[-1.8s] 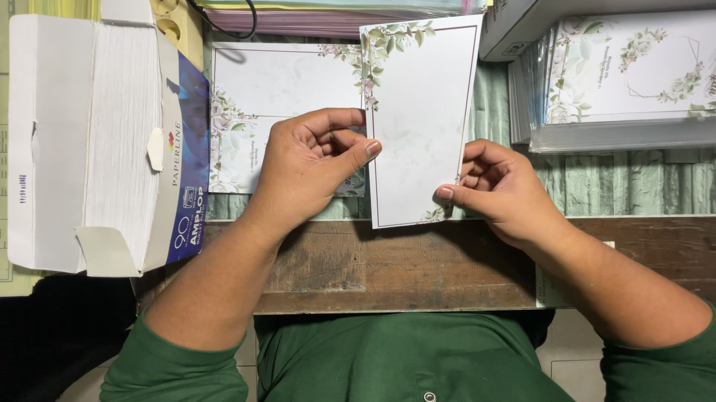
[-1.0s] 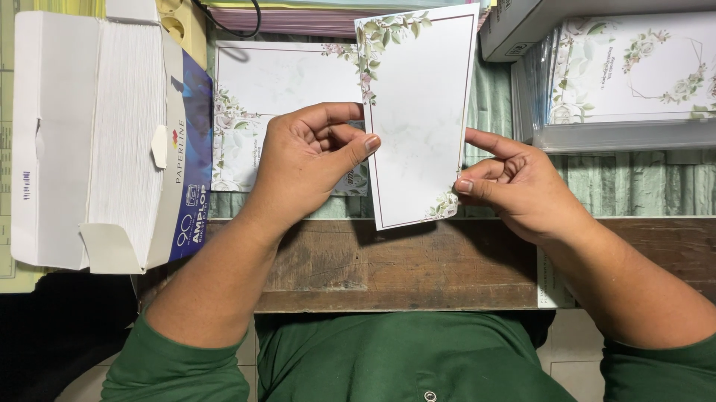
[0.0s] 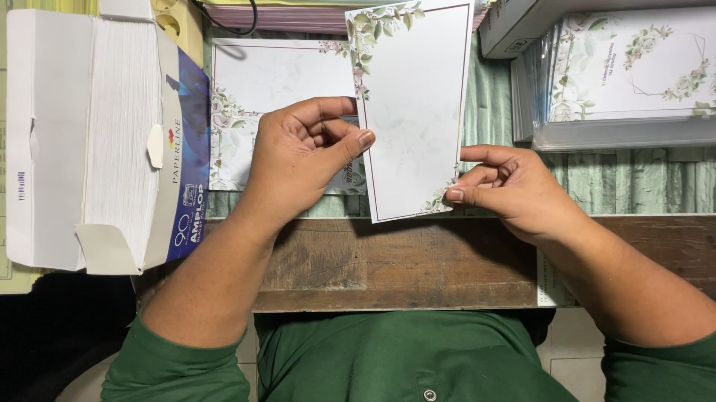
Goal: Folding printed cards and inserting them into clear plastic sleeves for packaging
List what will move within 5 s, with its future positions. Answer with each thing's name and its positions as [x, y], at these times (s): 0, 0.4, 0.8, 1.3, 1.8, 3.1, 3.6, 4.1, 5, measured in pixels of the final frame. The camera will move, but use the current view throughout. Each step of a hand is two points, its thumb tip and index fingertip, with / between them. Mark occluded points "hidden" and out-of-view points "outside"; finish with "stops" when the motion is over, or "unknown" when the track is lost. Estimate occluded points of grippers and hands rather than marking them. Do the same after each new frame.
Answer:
folded floral invitation card: [411, 114] [405, 109] [406, 109] [404, 105] [399, 99] [402, 103] [393, 96] [404, 99] [448, 177]
left hand: [368, 136]/[358, 108] [364, 133]/[353, 102] [364, 131]/[355, 103] [362, 129]/[352, 100] [356, 123]/[347, 95] [358, 126]/[347, 95] [353, 120]/[343, 92] [361, 125]/[353, 101] [411, 85]/[387, 74]
right hand: [454, 195]/[452, 154] [452, 194]/[450, 163] [452, 194]/[453, 170] [455, 193]/[458, 167] [455, 192]/[456, 167] [451, 197]/[451, 174] [458, 190]/[450, 166] [447, 195]/[447, 195] [469, 183]/[463, 132]

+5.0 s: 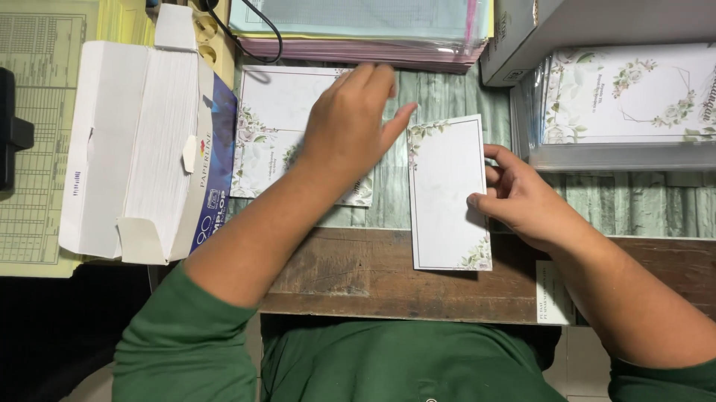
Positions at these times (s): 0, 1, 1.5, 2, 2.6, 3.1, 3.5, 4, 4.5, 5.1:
folded floral invitation card: [449, 194] [445, 200] [444, 201] [445, 202] [447, 225] [451, 216] [463, 260] [484, 256] [597, 221] [567, 114]
clear plastic sleeve: hidden hidden [428, 40] [429, 32] [588, 222] [379, 136] [389, 167] [389, 184] [412, 202] [387, 201]
left hand: [412, 109]/[391, 99] [402, 37]/[408, 42] [423, 37]/[412, 45] [408, 12]/outside [487, 167]/[520, 144] [314, 92]/[317, 81] [357, 116]/[362, 116] [368, 126]/[377, 127] [395, 168]/[394, 159] [395, 164]/[396, 140]
right hand: [468, 199]/[463, 153] [471, 199]/[466, 141] [471, 201]/[465, 142] [471, 202]/[464, 142] [454, 186]/[450, 173] [472, 216]/[458, 143] [482, 254]/[443, 186] [490, 247]/[467, 225] [620, 219]/[600, 189] [554, 144]/[556, 153]

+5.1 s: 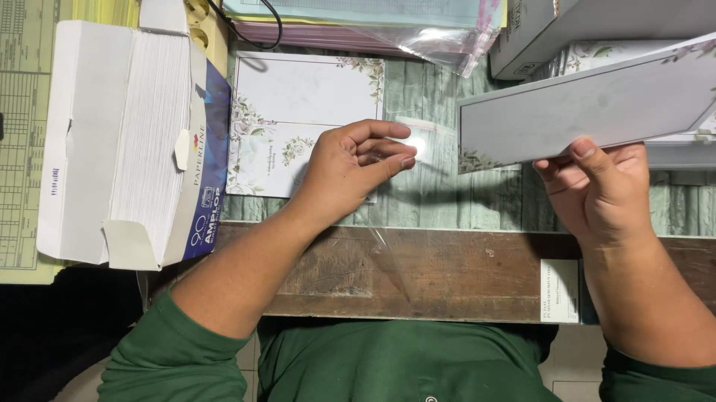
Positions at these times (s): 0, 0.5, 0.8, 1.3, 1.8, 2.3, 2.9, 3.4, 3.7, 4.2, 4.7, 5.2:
folded floral invitation card: [587, 112] [564, 121] [530, 119] [535, 125] [619, 78] [583, 93] [525, 134] [508, 126] [516, 126] [505, 129] [533, 97] [545, 91]
clear plastic sleeve: [397, 201] [400, 205] [400, 206] [406, 206] [455, 171] [480, 153] [524, 121] [516, 113] [521, 113] [513, 116] [541, 84] [553, 81]
left hand: [407, 162]/[408, 137] [419, 178]/[420, 147] [418, 174]/[417, 152] [429, 193]/[430, 156] [479, 141]/[498, 120] [531, 114]/[545, 100] [534, 119]/[547, 98] [526, 100]/[539, 74] [527, 97]/[544, 51] [532, 95]/[549, 61] [519, 83]/[525, 42] [511, 68]/[523, 63]
right hand: [573, 143]/[574, 152] [543, 152]/[543, 158] [530, 159]/[547, 141] [524, 170]/[538, 156] [618, 120]/[646, 76] [686, 75]/[707, 25] [602, 150]/[600, 92] [591, 152]/[575, 97] [586, 142]/[578, 85] [569, 132]/[575, 89] [623, 79]/[647, 52] [685, 68]/[662, 50]

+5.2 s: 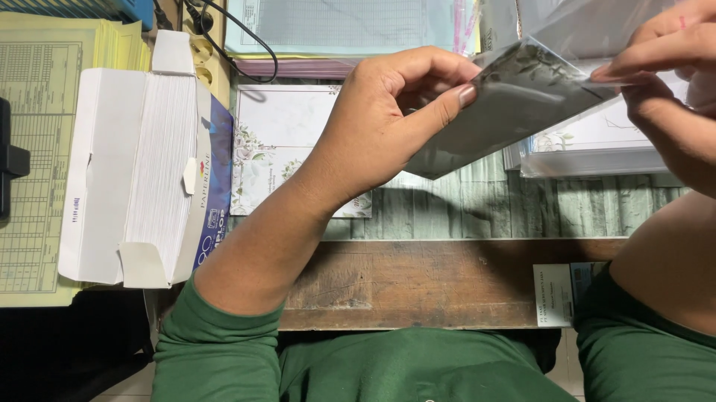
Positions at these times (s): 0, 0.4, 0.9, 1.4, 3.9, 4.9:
folded floral invitation card: [509, 109] [521, 110] [513, 107] [506, 118] [632, 100] [627, 102]
clear plastic sleeve: [515, 100] [526, 99] [530, 92] [526, 100] [632, 109] [627, 110]
left hand: [470, 93]/[481, 88] [462, 120]/[478, 107] [465, 102]/[475, 106] [470, 108]/[481, 110] [383, 185]/[382, 164] [383, 202]/[384, 177]
right hand: [633, 83]/[610, 69] [650, 59]/[636, 50] [644, 70]/[651, 79] [619, 93]/[621, 44] [697, 127]/[664, 141] [685, 143]/[676, 119]

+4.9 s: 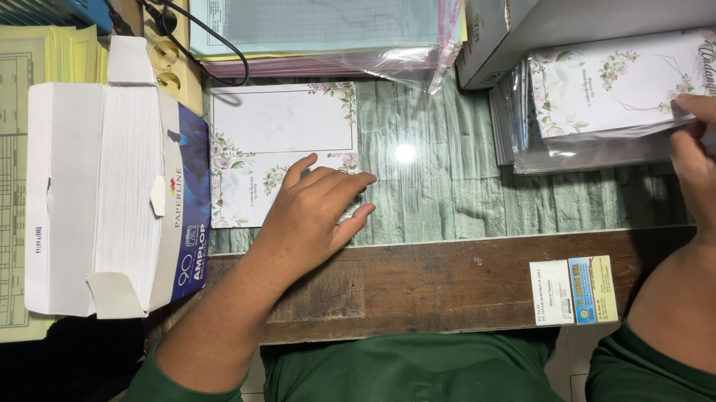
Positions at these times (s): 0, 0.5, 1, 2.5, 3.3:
folded floral invitation card: [626, 85] [625, 88] [613, 93] stops
floral invitation card with blue-flowered inside: [284, 153] [284, 153] [284, 161] [442, 197] [422, 227]
left hand: [370, 209]/[370, 183] [365, 205]/[365, 177] [313, 243]/[309, 173] [360, 193]/[363, 153] [399, 236]/[419, 185]
right hand: [688, 127]/[680, 101] [662, 148]/[644, 105] [645, 152]/[634, 116] [548, 191]/[512, 151] [441, 238]/[493, 151]

